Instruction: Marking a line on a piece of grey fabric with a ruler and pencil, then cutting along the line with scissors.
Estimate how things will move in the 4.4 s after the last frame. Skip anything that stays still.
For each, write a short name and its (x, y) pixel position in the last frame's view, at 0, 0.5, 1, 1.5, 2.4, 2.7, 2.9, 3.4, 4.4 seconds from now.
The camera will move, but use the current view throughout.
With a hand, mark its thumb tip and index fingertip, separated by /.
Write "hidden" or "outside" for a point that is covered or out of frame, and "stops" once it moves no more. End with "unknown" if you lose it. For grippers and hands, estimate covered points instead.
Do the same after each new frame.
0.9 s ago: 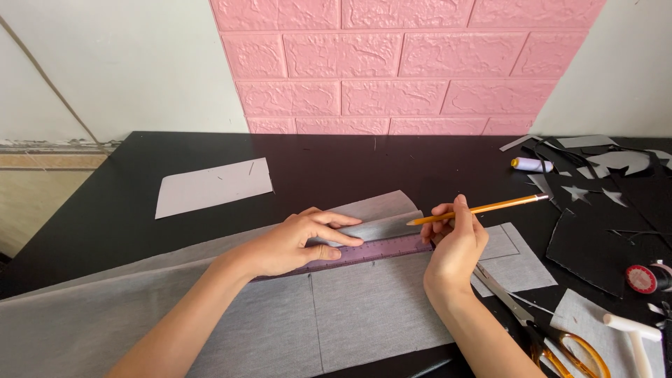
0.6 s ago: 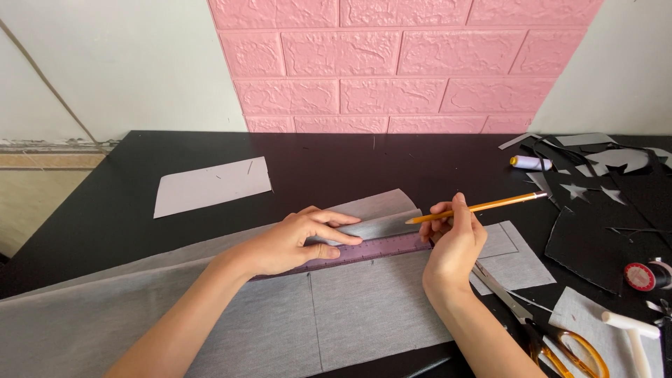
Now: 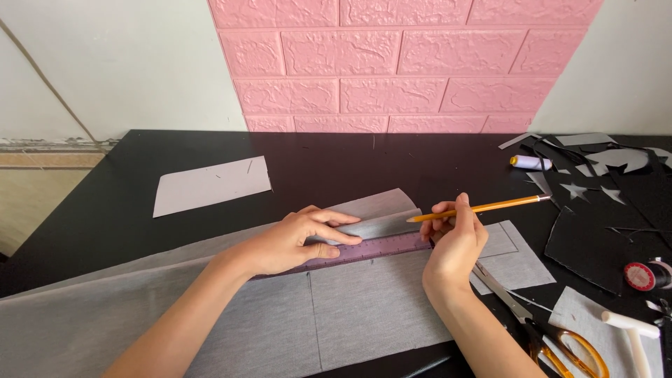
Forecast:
yellow pencil: (478, 209) (478, 208) (378, 221) (362, 233) (356, 245) (355, 251) (357, 251) (349, 252) (407, 262)
translucent purple ruler: (362, 250) (363, 250) (413, 239) (409, 241) (406, 241) (408, 240) (409, 240) (400, 242) (355, 253)
left hand: (343, 256)/(358, 245) (343, 257)/(358, 244) (335, 252)/(347, 261) (339, 248)/(340, 263) (338, 249)/(353, 250) (337, 251)/(358, 238) (335, 249)/(350, 258) (338, 252)/(359, 243) (339, 257)/(359, 247)
right hand: (464, 196)/(433, 212) (463, 197)/(432, 212) (345, 228)/(337, 245) (326, 246)/(326, 260) (320, 258)/(324, 269) (318, 263)/(328, 274) (323, 264)/(332, 275) (313, 266)/(321, 276) (364, 271)/(361, 275)

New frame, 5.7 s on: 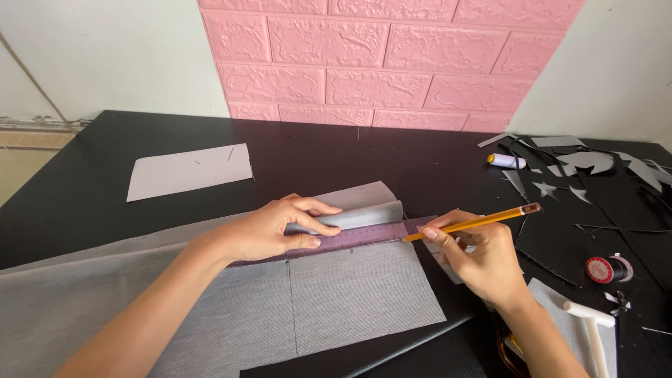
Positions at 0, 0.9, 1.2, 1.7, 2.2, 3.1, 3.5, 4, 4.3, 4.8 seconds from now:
yellow pencil: (470, 224) (472, 275) (421, 302) (437, 298) (469, 285) (502, 289) (502, 272) (607, 259) stops
translucent purple ruler: (338, 240) (365, 249) (364, 259) (336, 243) (316, 249) (323, 226) (343, 231) (519, 232) (576, 235) (585, 245)
orange-handled scissors: (508, 342) (508, 342) (508, 342) (508, 342) (508, 342) (508, 342) (508, 342) (508, 342) (508, 342) (540, 346)
left hand: (322, 245)/(339, 236) (326, 249)/(334, 222) (296, 262)/(307, 238) (273, 248)/(283, 230) (273, 255)/(285, 252) (263, 243)/(279, 211) (269, 247)/(288, 217) (432, 220)/(448, 206) (493, 235)/(511, 229) (488, 297)/(494, 299)
right hand: (426, 232)/(422, 234) (440, 244)/(415, 240) (401, 290)/(381, 269) (400, 287)/(391, 265) (433, 262)/(419, 246) (526, 264)/(488, 223) (482, 262)/(471, 236) (628, 238)/(619, 224) (631, 239)/(626, 222) (533, 239)/(518, 226)

